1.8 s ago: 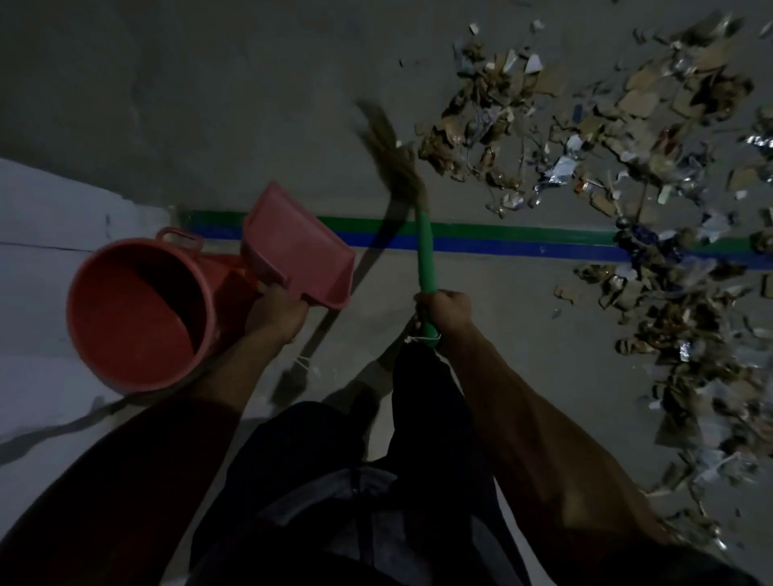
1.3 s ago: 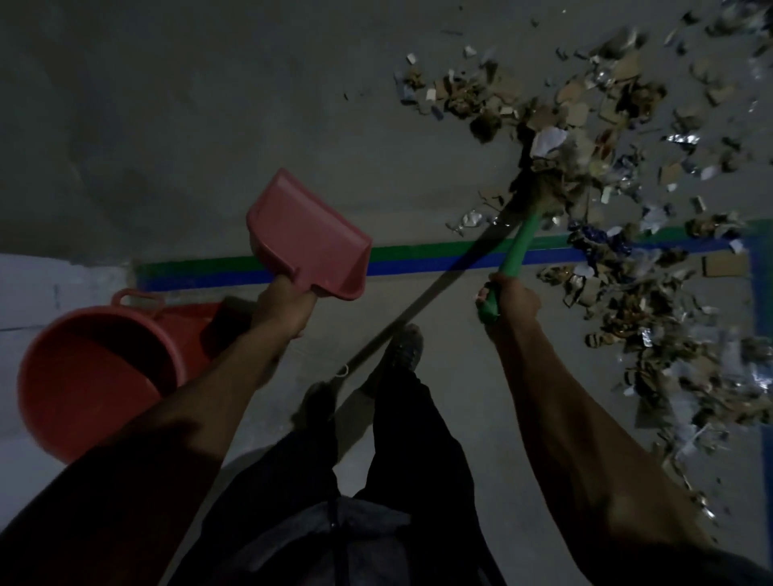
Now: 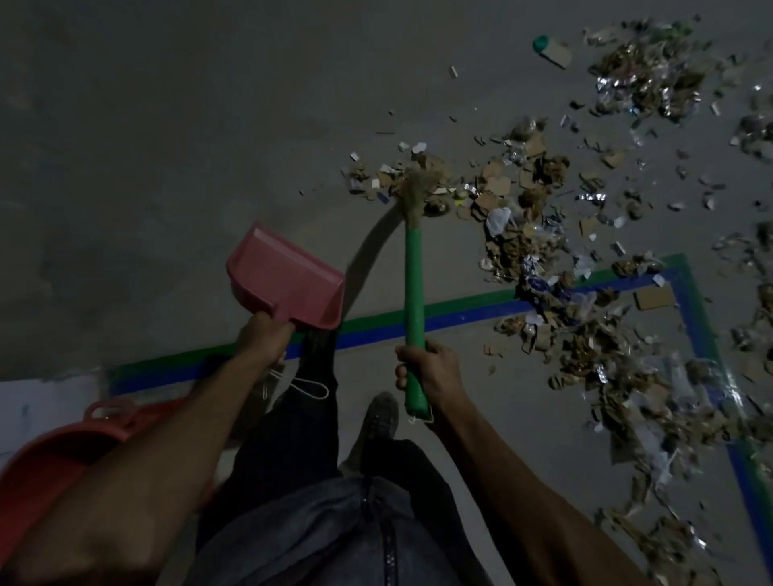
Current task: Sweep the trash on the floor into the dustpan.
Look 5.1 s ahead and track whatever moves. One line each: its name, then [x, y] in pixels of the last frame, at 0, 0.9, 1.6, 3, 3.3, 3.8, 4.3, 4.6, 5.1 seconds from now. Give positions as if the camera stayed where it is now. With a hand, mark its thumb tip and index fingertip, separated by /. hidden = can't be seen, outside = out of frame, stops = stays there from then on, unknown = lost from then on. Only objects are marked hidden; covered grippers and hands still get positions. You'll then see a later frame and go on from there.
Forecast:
red plastic dustpan: [286, 279] [253, 164] [282, 141] [509, 142] [510, 140] [475, 158] stops
green-handled grass broom: [414, 275] [382, 152] [404, 162] [678, 216] [628, 188] [582, 223] [570, 223] [558, 258] [668, 235]
pile of cardboard, paper and foil scraps: [574, 278] [473, 156] [500, 165] [694, 224] [738, 213] [721, 242] [723, 249] [708, 262] [736, 246]
left hand: [289, 324]/[284, 333] [250, 194]/[251, 202] [266, 183]/[266, 181] [487, 183]/[487, 178] [495, 177]/[483, 180] [464, 190]/[447, 197] [459, 200]/[445, 203] [459, 201]/[447, 203] [466, 195]/[448, 202]
right hand: [396, 354]/[400, 348] [377, 218]/[380, 219] [392, 224]/[389, 234] [645, 244]/[643, 245] [586, 231]/[588, 232] [560, 278]/[558, 280] [542, 282]/[542, 280] [542, 318]/[544, 322] [617, 267]/[619, 276]

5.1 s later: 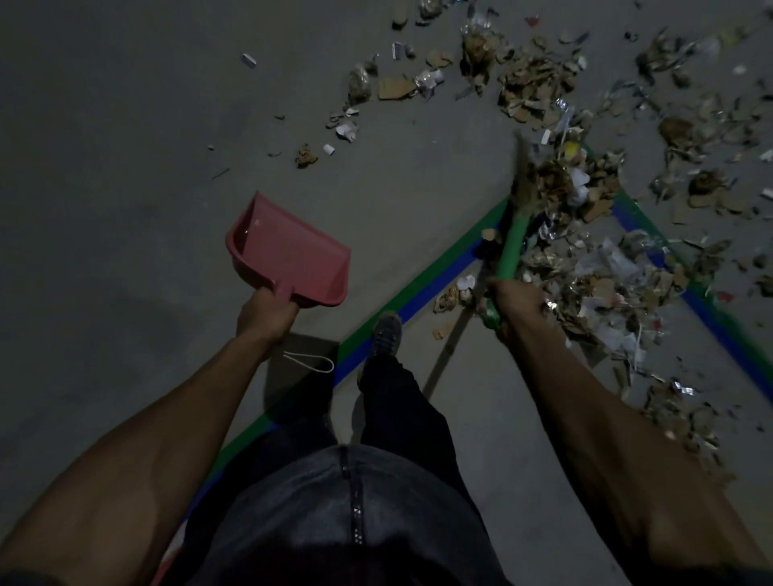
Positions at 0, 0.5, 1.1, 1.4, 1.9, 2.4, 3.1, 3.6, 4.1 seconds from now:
red plastic dustpan: [287, 253] [175, 231] [63, 221] [75, 219] [77, 256] [99, 287] [85, 216] [97, 138] [140, 82]
green-handled grass broom: [518, 227] [313, 185] [164, 177] [247, 135] [216, 246] [301, 296] [166, 207] [268, 96] [326, 54]
pile of cardboard, paper and foil scraps: [586, 217] [488, 153] [353, 108] [366, 102] [421, 175] [466, 212] [419, 120] [400, 51] [407, 36]
left hand: [292, 302]/[282, 309] [191, 276]/[192, 289] [88, 273]/[70, 274] [97, 270]/[82, 272] [107, 309]/[90, 306] [130, 338]/[115, 333] [111, 257]/[93, 259] [108, 176]/[105, 185] [147, 133]/[148, 147]
right hand: [485, 287]/[493, 289] [332, 287]/[346, 258] [202, 254]/[218, 241] [258, 206]/[272, 209] [258, 332]/[276, 304] [338, 370]/[346, 359] [248, 283]/[249, 272] [287, 170]/[301, 164] [306, 121]/[309, 122]

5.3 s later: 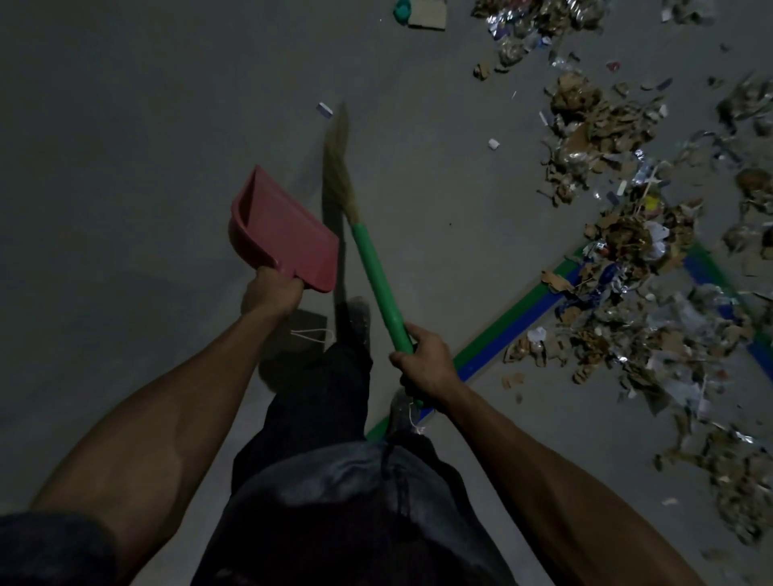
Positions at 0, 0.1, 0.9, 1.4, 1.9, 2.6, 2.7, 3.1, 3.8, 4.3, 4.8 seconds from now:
red plastic dustpan: [284, 233] [279, 234] [273, 214] [251, 197] [240, 99] outside outside outside outside outside outside
green-handled grass broom: [366, 251] [367, 263] [419, 187] [382, 143] [426, 61] outside outside outside outside outside outside
pile of cardboard, paper and foil scraps: [628, 242] [625, 241] [609, 199] [572, 148] [596, 71] outside outside outside outside outside outside
left hand: [307, 274]/[291, 283] [303, 275]/[283, 282] [293, 256]/[277, 260] [269, 238]/[259, 248] [252, 160]/[245, 170] outside outside outside outside outside outside
right hand: [396, 355]/[401, 321] [396, 361]/[403, 331] [421, 288]/[438, 256] [390, 218]/[393, 216] [418, 162]/[431, 140] outside/[470, 0] outside outside outside outside outside

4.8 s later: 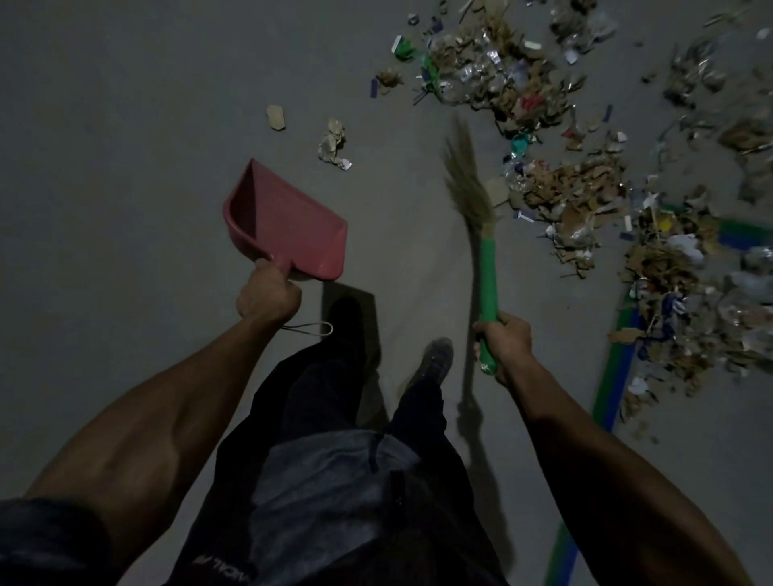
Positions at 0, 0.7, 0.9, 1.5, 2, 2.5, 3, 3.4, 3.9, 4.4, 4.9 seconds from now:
red plastic dustpan: [285, 225] [230, 229] [223, 224] [215, 194] [213, 179] [247, 117] [367, 17] outside outside [339, 26] [430, 61]
green-handled grass broom: [488, 248] [315, 201] [333, 183] [328, 173] [363, 113] [372, 92] [544, 27] [650, 29] [496, 38] [503, 121] [513, 163]
pile of cardboard, paper and foil scraps: [610, 211] [566, 178] [548, 177] [539, 149] [528, 145] [577, 118] [652, 63] [701, 42] [718, 34] [675, 90] [737, 131]
left hand: [283, 285]/[267, 274] [236, 285]/[218, 281] [229, 280]/[211, 277] [223, 254]/[205, 252] [219, 237]/[202, 237] [252, 181]/[234, 179] [357, 78]/[339, 76] [391, 46]/[373, 43] [340, 37]/[327, 29] [306, 82]/[297, 71] [393, 111]/[384, 97]
right hand: [475, 334]/[479, 327] [355, 288]/[356, 260] [353, 262]/[360, 248] [347, 269]/[364, 236] [373, 197]/[377, 194] [384, 180]/[396, 162] [513, 108]/[518, 102] [602, 79]/[611, 79] [454, 114]/[465, 107] [480, 193]/[485, 193] [515, 253]/[528, 238]

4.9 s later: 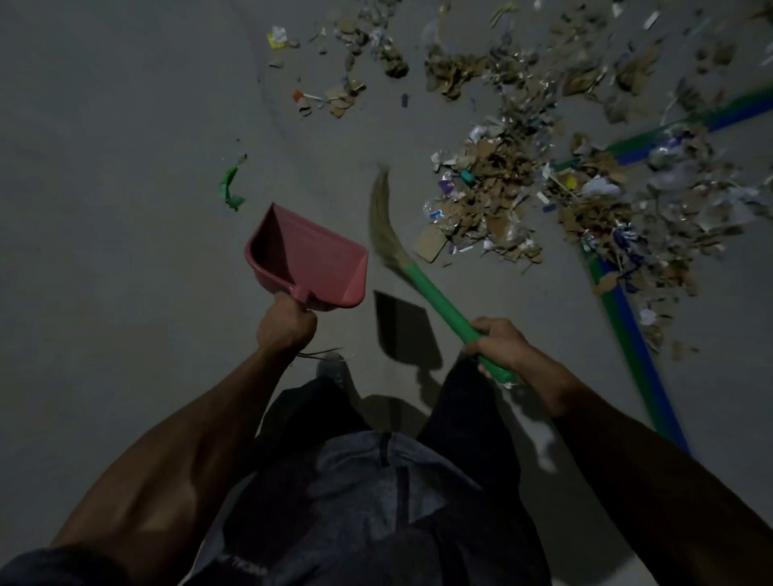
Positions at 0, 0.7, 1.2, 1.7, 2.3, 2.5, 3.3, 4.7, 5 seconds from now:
red plastic dustpan: [307, 260] [478, 225] [500, 201] [512, 205] [493, 232] [487, 257] [462, 343] [347, 346] [293, 312]
green-handled grass broom: [419, 278] [591, 193] [643, 144] [634, 182] [664, 171] [654, 212] [618, 274] [465, 229] [336, 225]
pile of cardboard, paper and foil scraps: [562, 175] [651, 140] [672, 113] [750, 103] [727, 125] [762, 150] [705, 192] [649, 163] [582, 122]
left hand: [303, 316]/[290, 304] [489, 271]/[472, 274] [510, 247]/[495, 249] [524, 253]/[506, 253] [505, 284]/[488, 284] [499, 307]/[479, 306] [477, 397]/[461, 397] [377, 392]/[369, 395] [327, 352]/[323, 360]
right hand: [467, 352]/[469, 323] [637, 248]/[629, 236] [651, 184]/[652, 186] [661, 243]/[649, 229] [667, 233]/[664, 226] [664, 277]/[661, 256] [638, 320]/[642, 313] [505, 299]/[501, 271] [419, 272]/[399, 251]

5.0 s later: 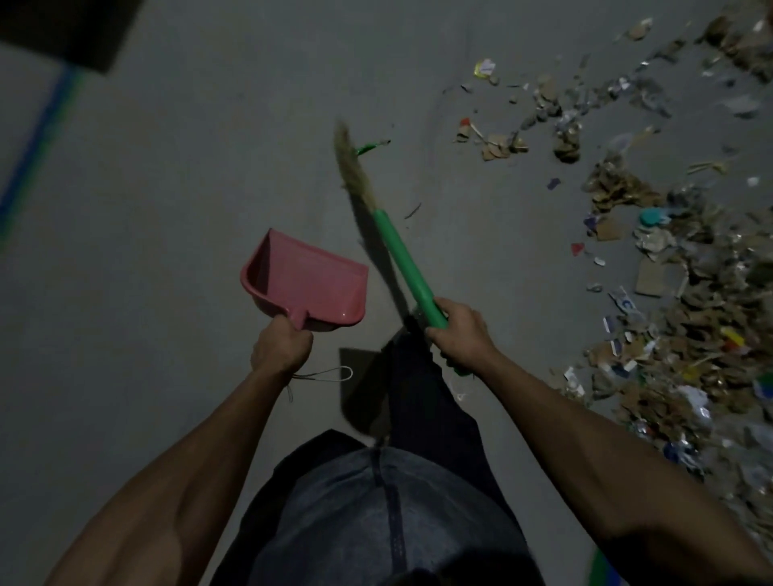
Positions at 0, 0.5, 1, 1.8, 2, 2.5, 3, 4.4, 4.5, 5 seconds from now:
red plastic dustpan: [304, 282] [340, 194] [380, 166] [370, 165] [382, 151] [396, 92] [423, 25] outside [473, 0] [413, 76]
green-handled grass broom: [394, 240] [457, 155] [568, 151] [525, 189] [593, 162] [518, 88] [528, 22] [675, 34] [668, 30] [500, 98]
pile of cardboard, paper and foil scraps: [688, 314] [654, 213] [717, 201] [715, 219] [722, 208] [762, 158] [722, 69] [760, 60] outside [752, 166]
left hand: [303, 334]/[297, 338] [337, 239]/[332, 241] [372, 211]/[364, 213] [363, 208]/[352, 209] [372, 193]/[362, 196] [386, 135]/[375, 137] [407, 55]/[401, 60] [452, 23]/[446, 28] [447, 32]/[439, 34] [398, 116]/[385, 117]
right hand: [432, 331]/[431, 301] [458, 224]/[461, 220] [532, 212]/[542, 200] [524, 264]/[525, 260] [569, 228]/[574, 231] [521, 170]/[537, 148] [521, 76]/[525, 79] [635, 67]/[641, 72] [623, 70]/[630, 64] [492, 166]/[505, 154]

